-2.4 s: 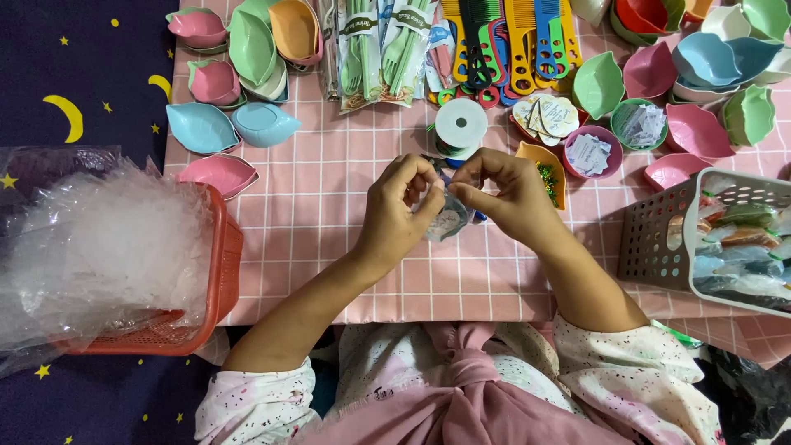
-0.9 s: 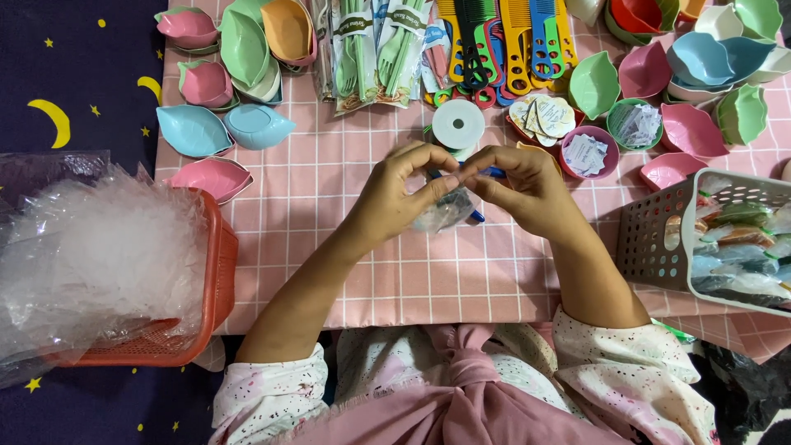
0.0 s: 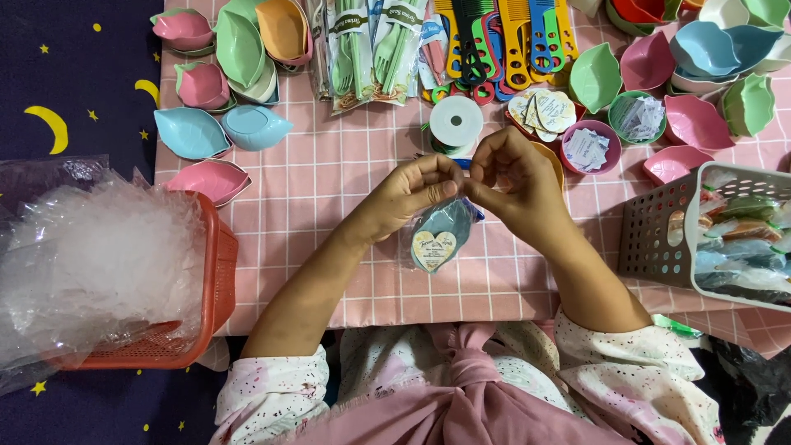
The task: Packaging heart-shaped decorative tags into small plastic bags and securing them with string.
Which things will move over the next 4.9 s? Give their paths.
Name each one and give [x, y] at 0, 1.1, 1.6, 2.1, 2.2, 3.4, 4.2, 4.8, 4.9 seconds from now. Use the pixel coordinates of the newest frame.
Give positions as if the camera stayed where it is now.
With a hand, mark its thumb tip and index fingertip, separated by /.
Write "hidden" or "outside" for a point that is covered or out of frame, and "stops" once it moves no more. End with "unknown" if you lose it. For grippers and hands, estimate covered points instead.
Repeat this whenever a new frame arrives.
clear bag with blue leaf dish and heart tags: [440, 235] [431, 241] [435, 243] [437, 189] [436, 188] [434, 182] [445, 191] [443, 202] [443, 205]
left hand: [458, 185]/[464, 178] [462, 197]/[464, 192] [464, 202]/[476, 203] [421, 154]/[432, 156] [419, 152]/[432, 154] [396, 135]/[409, 143] [411, 142]/[422, 152] [418, 152]/[429, 164] [422, 154]/[432, 169]
right hand: [459, 185]/[476, 165] [456, 192]/[455, 169] [465, 197]/[462, 188] [422, 220]/[458, 142] [415, 222]/[452, 146] [524, 149]/[529, 140] [529, 174]/[541, 168] stops

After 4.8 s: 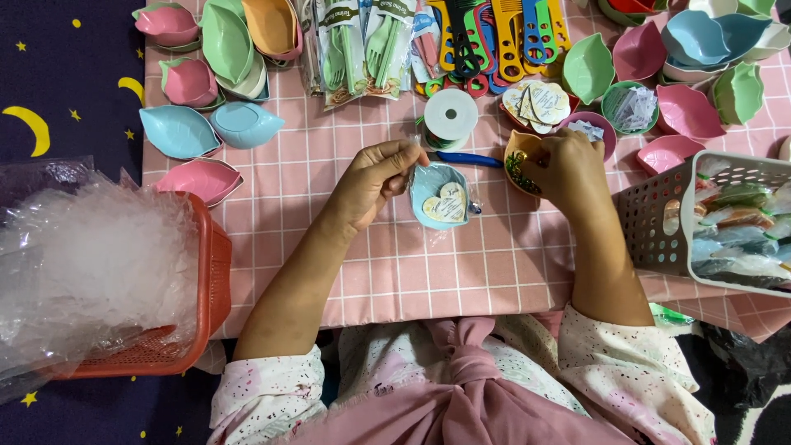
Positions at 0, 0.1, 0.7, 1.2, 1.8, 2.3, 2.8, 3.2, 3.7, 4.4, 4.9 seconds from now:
clear bag with blue leaf dish and heart tags: [440, 198] [440, 201] [446, 215] [449, 217] [451, 210] [458, 216] [459, 207] [460, 208] [454, 213] [452, 212] [449, 218]
gold twist tie: hidden hidden [488, 176] [448, 185] [449, 174] [451, 180] hidden hidden hidden hidden hidden
left hand: [413, 148]/[425, 160] [418, 150]/[428, 165] [442, 169]/[447, 179] [439, 180]/[443, 184] [440, 180]/[446, 173] [447, 187]/[449, 172] [446, 182]/[446, 158] [446, 185]/[445, 163] [452, 191]/[449, 168] [445, 185]/[442, 162] [442, 189]/[435, 167]
right hand: [527, 170]/[537, 165] [529, 168]/[537, 163] [500, 184]/[487, 174] [450, 197]/[456, 154] [459, 183]/[459, 147] [463, 180]/[464, 135] [460, 181]/[474, 131] [459, 184]/[474, 141] [458, 184]/[455, 178] [458, 186]/[452, 183] [460, 191]/[453, 190]

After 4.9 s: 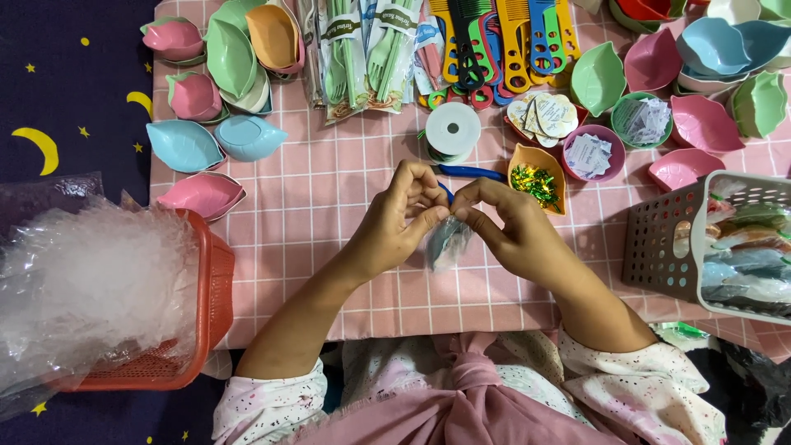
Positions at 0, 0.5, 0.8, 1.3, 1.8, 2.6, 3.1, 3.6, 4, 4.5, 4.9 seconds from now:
clear bag with blue leaf dish and heart tags: [447, 239] [445, 227] [441, 213] [444, 210] [452, 216] [461, 207] [466, 210] [464, 211] [451, 219] stops
left hand: [441, 208]/[433, 186] [446, 198]/[436, 193] [455, 204]/[450, 190] [455, 202]/[459, 187] [453, 199]/[458, 196] [435, 181]/[438, 180] [446, 189]/[452, 185] [435, 184]/[442, 180] [431, 183]/[425, 170] [431, 183]/[426, 162] [455, 202]/[457, 185]
right hand: [459, 211]/[452, 210] [460, 200]/[457, 200] [466, 192]/[465, 193] [464, 192]/[461, 194] [460, 190]/[456, 190] [435, 203]/[451, 186] [450, 200]/[456, 197] [442, 201]/[449, 197] [440, 195]/[447, 193] [455, 177]/[452, 182] [458, 178]/[455, 182]

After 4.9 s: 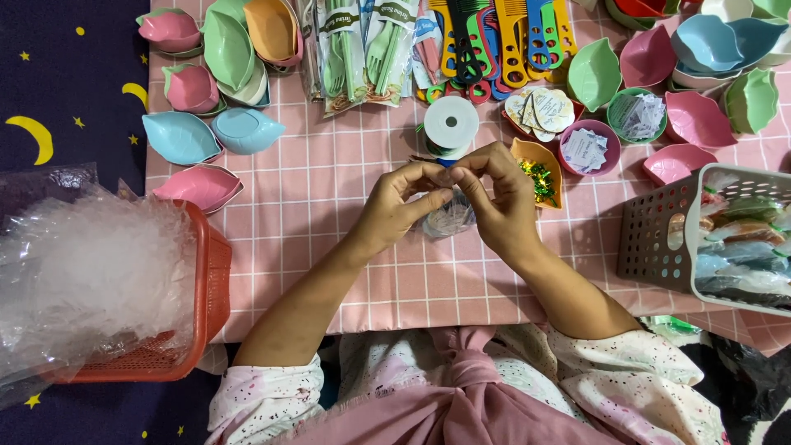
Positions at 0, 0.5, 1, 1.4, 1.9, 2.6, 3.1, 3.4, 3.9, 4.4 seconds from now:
left hand: [454, 195]/[455, 178] [446, 190]/[444, 175] [429, 164]/[434, 163] [427, 169]/[428, 162] [436, 171]/[435, 168] [439, 175]/[435, 160] [439, 173]/[440, 171] [438, 173]/[443, 175] [439, 174]/[447, 178] [438, 174]/[439, 178]
right hand: [456, 170]/[454, 174] [450, 171]/[449, 166] [430, 201]/[444, 180] [430, 203]/[438, 185] [433, 188]/[436, 183] [440, 178]/[436, 171] [442, 175]/[440, 171] [442, 176]/[443, 174] [440, 175]/[443, 176] [441, 186]/[445, 177]

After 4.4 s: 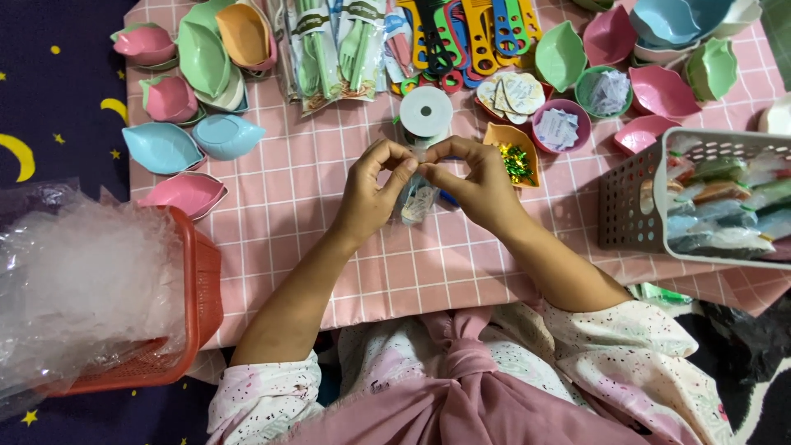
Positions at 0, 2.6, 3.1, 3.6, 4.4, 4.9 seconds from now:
clear bag with blue leaf dish and heart tags: [417, 198] hidden hidden outside outside hidden
left hand: [414, 158]/[416, 162] [380, 136]/[393, 137] [369, 139]/[385, 138] [369, 140]/[384, 138] [334, 133]/[351, 130] [343, 194]/[331, 187]

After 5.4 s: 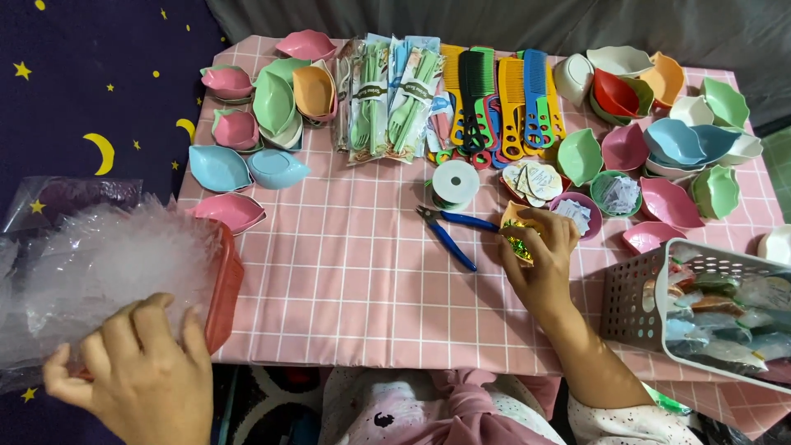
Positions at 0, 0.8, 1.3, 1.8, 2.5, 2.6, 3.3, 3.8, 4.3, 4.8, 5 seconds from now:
empty clear plastic bag: hidden [241, 375] [432, 288] stops
orange-topped stack of leaf dishes: [314, 91] [314, 91] [314, 91] [316, 85] [331, 161] [347, 175] [348, 183] stops
green leaf dish: [273, 103] [273, 103] [273, 103] [270, 92] [294, 188] [308, 201] [293, 161] [313, 161] stops
upside-down blue leaf dish: [278, 168] [278, 168] [278, 168] [278, 168] [268, 223] [281, 226] stops
stack of light blue leaf dishes: [220, 168] [220, 168] [220, 168] [220, 168] [220, 168] [220, 168] [220, 168] [221, 154] [256, 146] stops
pink leaf dish: [305, 46] [305, 46] [305, 46] [305, 46] [305, 46] [305, 46] [305, 46] [305, 46] [305, 46] [300, 48] [285, 27]
left hand: [185, 301]/[165, 305] outside/[172, 425] [413, 249]/[408, 226] [335, 121]/[308, 82] [346, 202]/[330, 196] [362, 212]/[343, 209] [323, 168]/[318, 151] [267, 153]/[230, 145] [313, 78]/[281, 58] [329, 73]/[318, 70] [322, 57]/[306, 48]
right hand: [504, 239]/[506, 233] [492, 242]/[494, 236] [497, 237]/[500, 236] [499, 236]/[503, 234] [486, 240]/[492, 236] [486, 242]/[490, 238] [485, 245]/[489, 240] [478, 250]/[484, 242] [476, 254]/[477, 241] [475, 253]/[479, 244] [475, 253]/[483, 245]

